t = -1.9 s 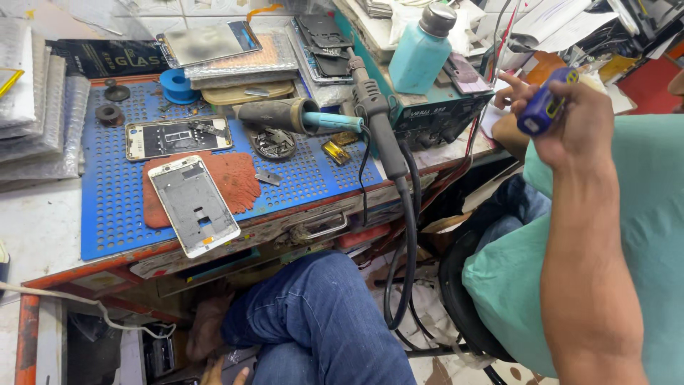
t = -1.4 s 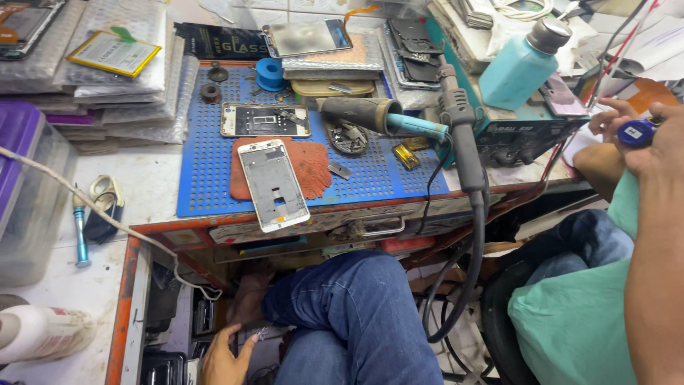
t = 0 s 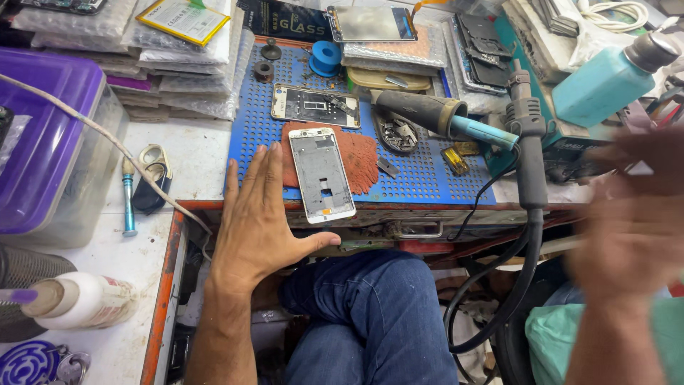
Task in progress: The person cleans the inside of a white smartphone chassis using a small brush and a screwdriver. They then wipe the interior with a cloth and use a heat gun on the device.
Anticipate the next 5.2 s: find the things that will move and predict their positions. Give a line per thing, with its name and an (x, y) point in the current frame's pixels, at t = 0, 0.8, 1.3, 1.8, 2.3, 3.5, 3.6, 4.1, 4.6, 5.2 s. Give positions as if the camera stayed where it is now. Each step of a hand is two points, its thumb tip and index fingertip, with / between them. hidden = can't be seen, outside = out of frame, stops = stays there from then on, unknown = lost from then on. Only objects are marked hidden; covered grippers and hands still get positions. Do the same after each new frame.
small metal razor blade: (387, 167) (310, 134) (299, 137) (298, 135) (299, 136) (299, 144) (300, 140) (300, 143) (304, 157) (306, 162)
left hand: (338, 246)/(272, 144) (342, 232)/(256, 130) (343, 228)/(257, 133) (340, 229)/(260, 132) (337, 227)/(267, 133) (336, 225)/(268, 133) (335, 224)/(268, 134) (336, 225)/(271, 133) (335, 223)/(275, 134) (336, 223)/(276, 132)

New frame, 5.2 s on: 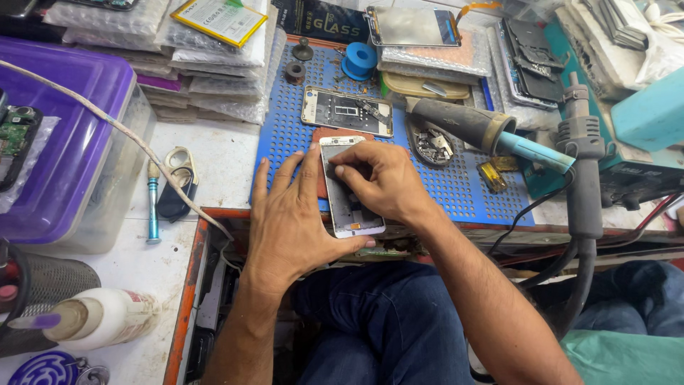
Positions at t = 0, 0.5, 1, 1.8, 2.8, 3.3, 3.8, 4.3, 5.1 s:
left hand: (368, 242)/(308, 141) (368, 244)/(310, 143) (371, 244)/(314, 147) (369, 243)/(315, 148) stops
right hand: (336, 164)/(334, 155) (341, 171)/(336, 161) (338, 171)/(335, 162) (338, 170)/(335, 160) (341, 172)/(337, 162) (340, 172)/(336, 162) (340, 170)/(335, 161) (340, 169)/(336, 160) (341, 179)/(336, 169)

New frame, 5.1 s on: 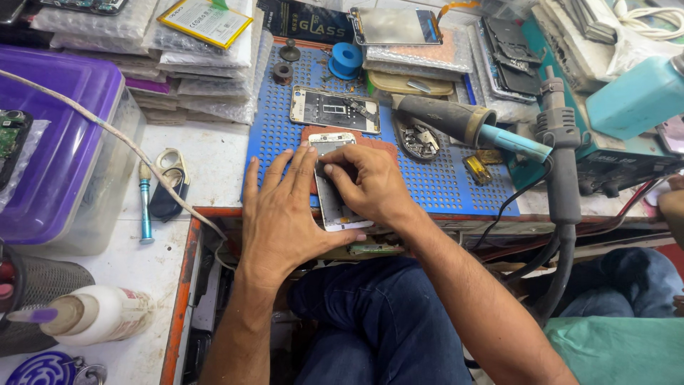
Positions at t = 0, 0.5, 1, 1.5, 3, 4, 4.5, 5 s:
small metal razor blade: (322, 166) (325, 185) (325, 182) (325, 180) (326, 196) (329, 201) (327, 209) (328, 220)
left hand: (363, 240)/(308, 148) (365, 245)/(308, 149) (362, 234)/(307, 148) (366, 240)/(309, 147) (353, 225)/(311, 148) (351, 225)/(310, 150) (351, 226)/(311, 148) (349, 232)/(311, 149)
right hand: (332, 174)/(327, 165) (329, 180)/(325, 171) (333, 191)/(329, 182) (335, 184)/(333, 174) (339, 206)/(334, 196) (338, 209)/(333, 199) (340, 215)/(335, 206) (338, 222)/(332, 213)

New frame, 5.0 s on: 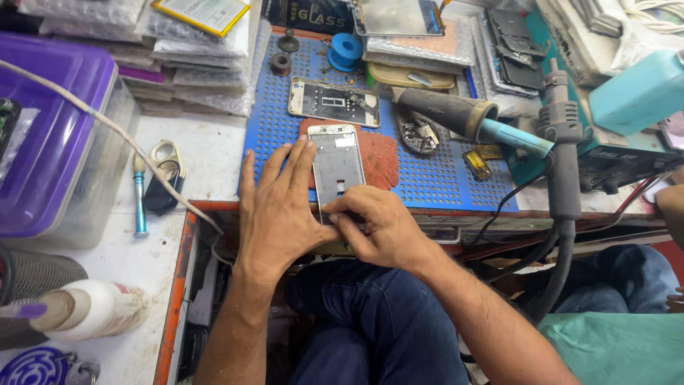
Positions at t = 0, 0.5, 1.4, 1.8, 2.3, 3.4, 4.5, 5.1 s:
small metal razor blade: (326, 215) (327, 215) (331, 190) (325, 189) (326, 196) (331, 216) stops
right hand: (337, 217)/(331, 207) (335, 219)/(329, 211) (338, 200)/(333, 186) (333, 195)/(329, 183) (333, 202)/(330, 191) (336, 218)/(332, 209) stops

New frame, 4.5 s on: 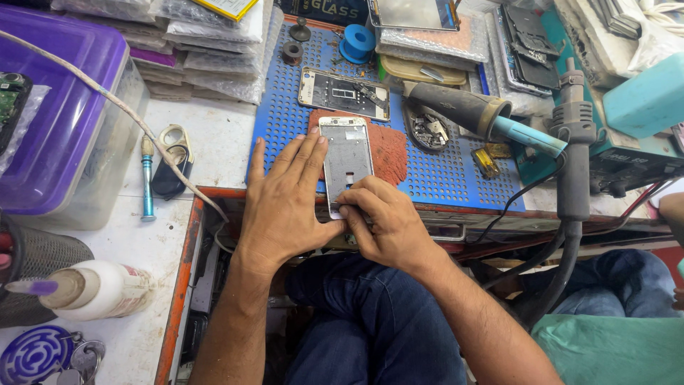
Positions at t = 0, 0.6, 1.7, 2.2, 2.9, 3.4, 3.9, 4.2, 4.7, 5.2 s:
small metal razor blade: (338, 206) (337, 210) (338, 214) (324, 126) (327, 120) (327, 129) (326, 135) (327, 149) (331, 169) (329, 120)
left hand: (346, 220)/(320, 139) (343, 218)/(319, 137) (335, 226)/(327, 215) (357, 252)/(287, 128) (360, 240)/(290, 108) (360, 239)/(295, 113) (360, 234)/(298, 113) (358, 233)/(301, 113) (359, 231)/(307, 120) (363, 237)/(300, 112)
right hand: (346, 213)/(342, 203) (344, 213)/(341, 205) (351, 224)/(349, 213) (331, 130)/(329, 119) (333, 126)/(333, 117) (335, 132)/(333, 123) (332, 138)/(331, 129) (334, 154)/(332, 144) (338, 176)/(335, 166) (337, 122)/(335, 114)

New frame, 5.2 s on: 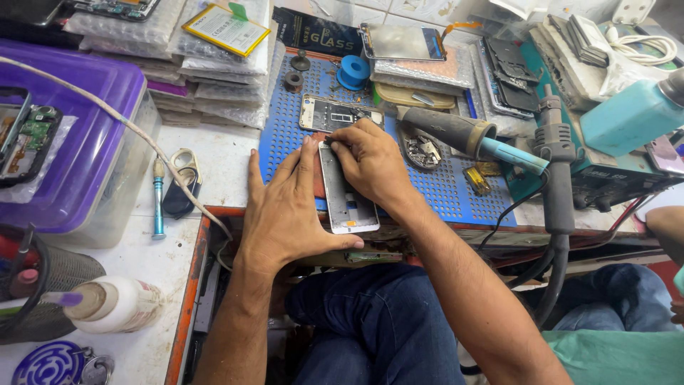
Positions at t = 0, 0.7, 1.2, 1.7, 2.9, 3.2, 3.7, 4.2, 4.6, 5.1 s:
white smartphone chassis: (347, 187) (347, 186) (347, 187) (347, 188) (346, 187) (356, 189) (342, 266) outside (310, 366) (310, 346)
small metal razor blade: (328, 141) (330, 140) (325, 140) (325, 146) (382, 200) (402, 218) (404, 284) (473, 322) (453, 278) (425, 218)
left hand: (363, 249)/(302, 135) (362, 250)/(303, 136) (359, 246)/(304, 138) (360, 248)/(304, 138) (360, 254)/(303, 139) (361, 259)/(293, 137) (266, 303)/(282, 236) (281, 332)/(357, 294) (240, 334)/(302, 298) (248, 320)/(300, 277)
right hand: (335, 143)/(334, 136) (335, 143)/(336, 133) (332, 145)/(329, 133) (331, 150)/(327, 139) (383, 209)/(380, 194) (391, 220)/(397, 203) (392, 304)/(401, 270) (470, 322)/(470, 297) (416, 193)/(423, 183) outside

